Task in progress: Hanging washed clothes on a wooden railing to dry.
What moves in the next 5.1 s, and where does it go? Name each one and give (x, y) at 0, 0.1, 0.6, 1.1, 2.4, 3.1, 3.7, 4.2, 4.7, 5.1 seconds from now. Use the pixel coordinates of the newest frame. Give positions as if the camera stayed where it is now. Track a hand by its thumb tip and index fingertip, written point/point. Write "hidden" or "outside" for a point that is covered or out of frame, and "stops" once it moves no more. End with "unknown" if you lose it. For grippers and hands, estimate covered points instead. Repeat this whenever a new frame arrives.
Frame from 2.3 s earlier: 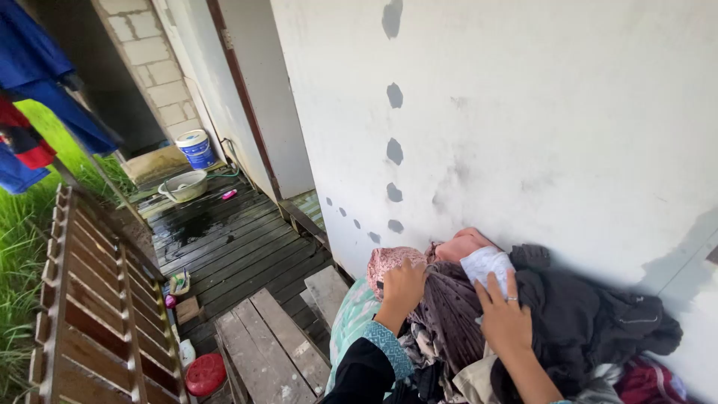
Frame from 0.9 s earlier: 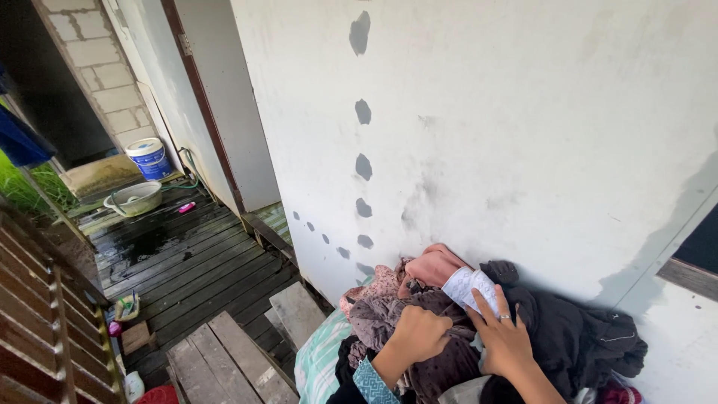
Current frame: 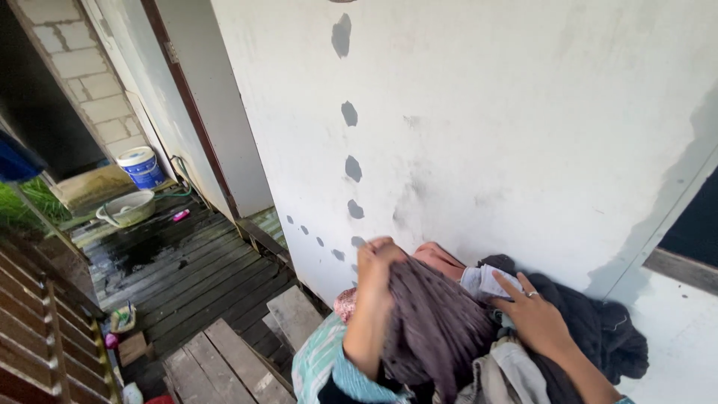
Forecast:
mauve dotted garment: (432, 325) (427, 318) (409, 343) (446, 346) (413, 334) (387, 305) (184, 212) (73, 284) outside outside
left hand: (399, 252)/(395, 246) (386, 242)/(378, 250) (449, 329)/(436, 325) (437, 265)/(420, 293) (430, 233)/(409, 241) (328, 247)/(323, 240) (12, 141)/outside outside outside outside
right hand: (525, 315)/(493, 300) (515, 314)/(486, 300) (463, 394)/(465, 314) (525, 394)/(492, 320) (449, 333)/(454, 319) (471, 378)/(465, 316) (461, 370)/(454, 327) (346, 391)/(331, 332) (358, 328)/(356, 317) outside

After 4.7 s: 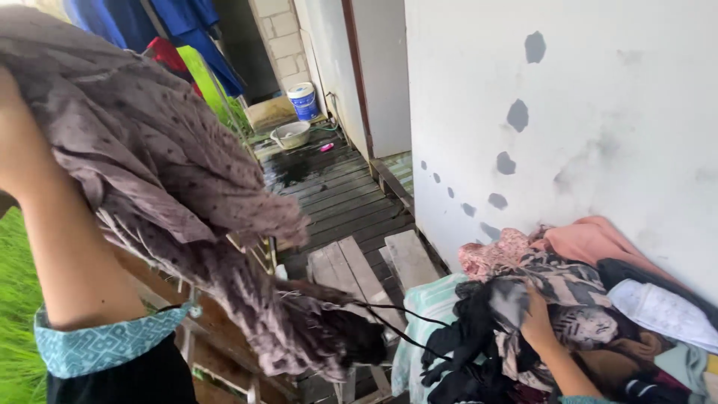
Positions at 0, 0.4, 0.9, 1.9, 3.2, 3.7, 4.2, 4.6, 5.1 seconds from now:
mauve dotted garment: (185, 185) (219, 202) (208, 269) (163, 349) (178, 303) (174, 336) (146, 325) (170, 403) (200, 372)
left hand: (21, 99)/(3, 105) (160, 126)/(100, 104) (170, 188)/(135, 182) (62, 284)/(60, 277) outside outside outside outside outside
right hand: (508, 292)/(506, 282) (353, 340)/(356, 308) (307, 284)/(314, 287) (200, 263)/(186, 229) unknown

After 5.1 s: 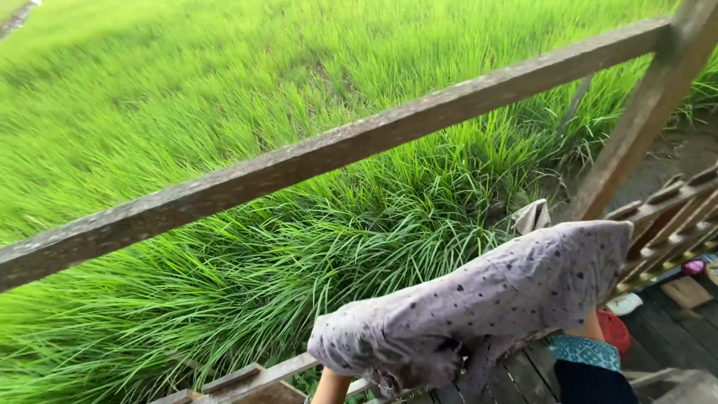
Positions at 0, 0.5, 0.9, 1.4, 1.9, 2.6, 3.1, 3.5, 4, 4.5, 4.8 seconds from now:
mauve dotted garment: (477, 303) (431, 338) (433, 341) (436, 348) (499, 304) stops
pink and black chevron garment: hidden hidden hidden hidden hidden outside outside outside outside outside (665, 400)
left hand: (370, 324)/(367, 305) (349, 309)/(342, 312) (351, 351)/(325, 334) (310, 356)/(316, 353) (484, 328)/(485, 303) outside unknown
right hand: (513, 257)/(513, 242) (508, 265)/(499, 252) (511, 296)/(510, 260) (545, 276)/(544, 279) (624, 340)/(641, 312) outside unknown

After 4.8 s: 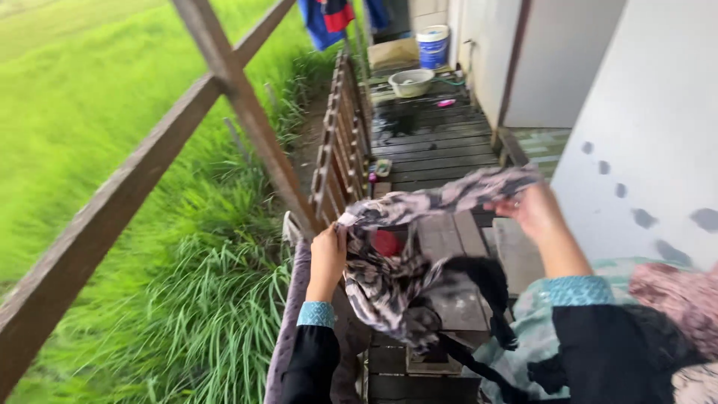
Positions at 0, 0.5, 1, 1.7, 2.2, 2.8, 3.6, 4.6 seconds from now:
pink and black chevron garment: (404, 258) (411, 256) (393, 312) (406, 265) (338, 294) (330, 293) outside outside
left hand: (347, 228)/(338, 223) (323, 249)/(322, 246) (348, 212)/(351, 209) (331, 265)/(333, 260) (292, 261)/(296, 258) (257, 368)/(261, 357) outside unknown
right hand: (516, 173)/(502, 179) (515, 122)/(512, 112) (372, 268)/(366, 224) (396, 209)/(392, 199) (343, 230)/(324, 220) (313, 182)/(300, 184) (258, 272)/(249, 245) outside

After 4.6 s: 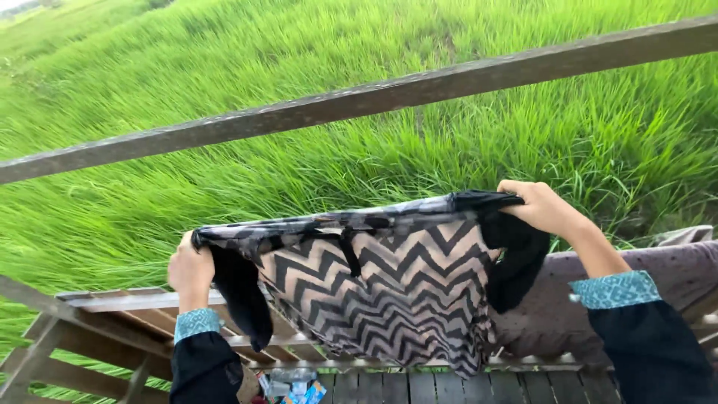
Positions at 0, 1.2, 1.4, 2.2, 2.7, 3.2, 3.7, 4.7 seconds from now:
pink and black chevron garment: (370, 281) (373, 287) (380, 315) (378, 325) (379, 325) (359, 343) (404, 331) hidden
left hand: (202, 241)/(200, 233) (269, 244)/(277, 219) (287, 256)/(296, 236) (275, 306)/(263, 309) (253, 296)/(254, 298) (228, 343)/(229, 346) (388, 282)/(388, 269) outside
right hand: (500, 208)/(498, 197) (457, 218)/(458, 184) (451, 239)/(460, 213) (467, 305)/(492, 283) (515, 297)/(509, 287) (502, 344)/(500, 330) (594, 389)/(613, 368) unknown

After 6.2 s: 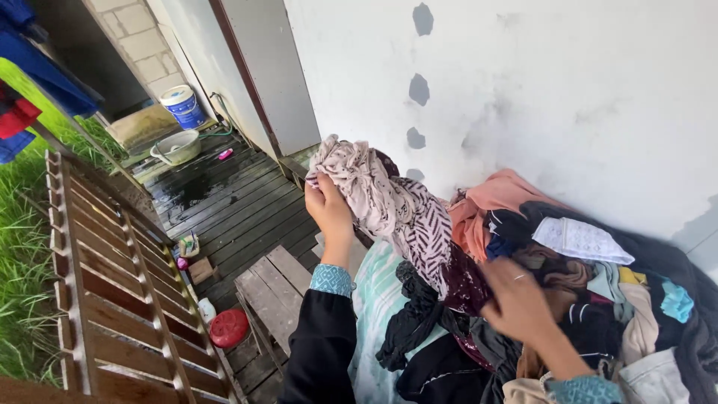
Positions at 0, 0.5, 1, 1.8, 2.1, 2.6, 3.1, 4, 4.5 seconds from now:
maroon and pale pink patterned garment: (404, 224) (434, 290) (448, 270) (313, 212) (286, 227) (178, 305) (210, 338) outside outside
dark grey garment: (491, 342) (491, 342) (436, 361) (421, 297) (388, 327) (388, 327) (388, 327) (388, 327) hidden
left hand: (319, 175)/(329, 176) (392, 268)/(398, 244) (434, 250)/(422, 234) (263, 183)/(260, 173) (222, 211)/(216, 203) (140, 292)/(106, 277) outside (6, 400)/outside outside
right hand: (489, 299)/(489, 256) (439, 256)/(430, 231) (443, 346)/(436, 333) (473, 279)/(462, 262) (424, 313)/(409, 283) (336, 315)/(334, 279) (237, 239)/(232, 235) outside/(80, 367) (12, 286)/(3, 293)

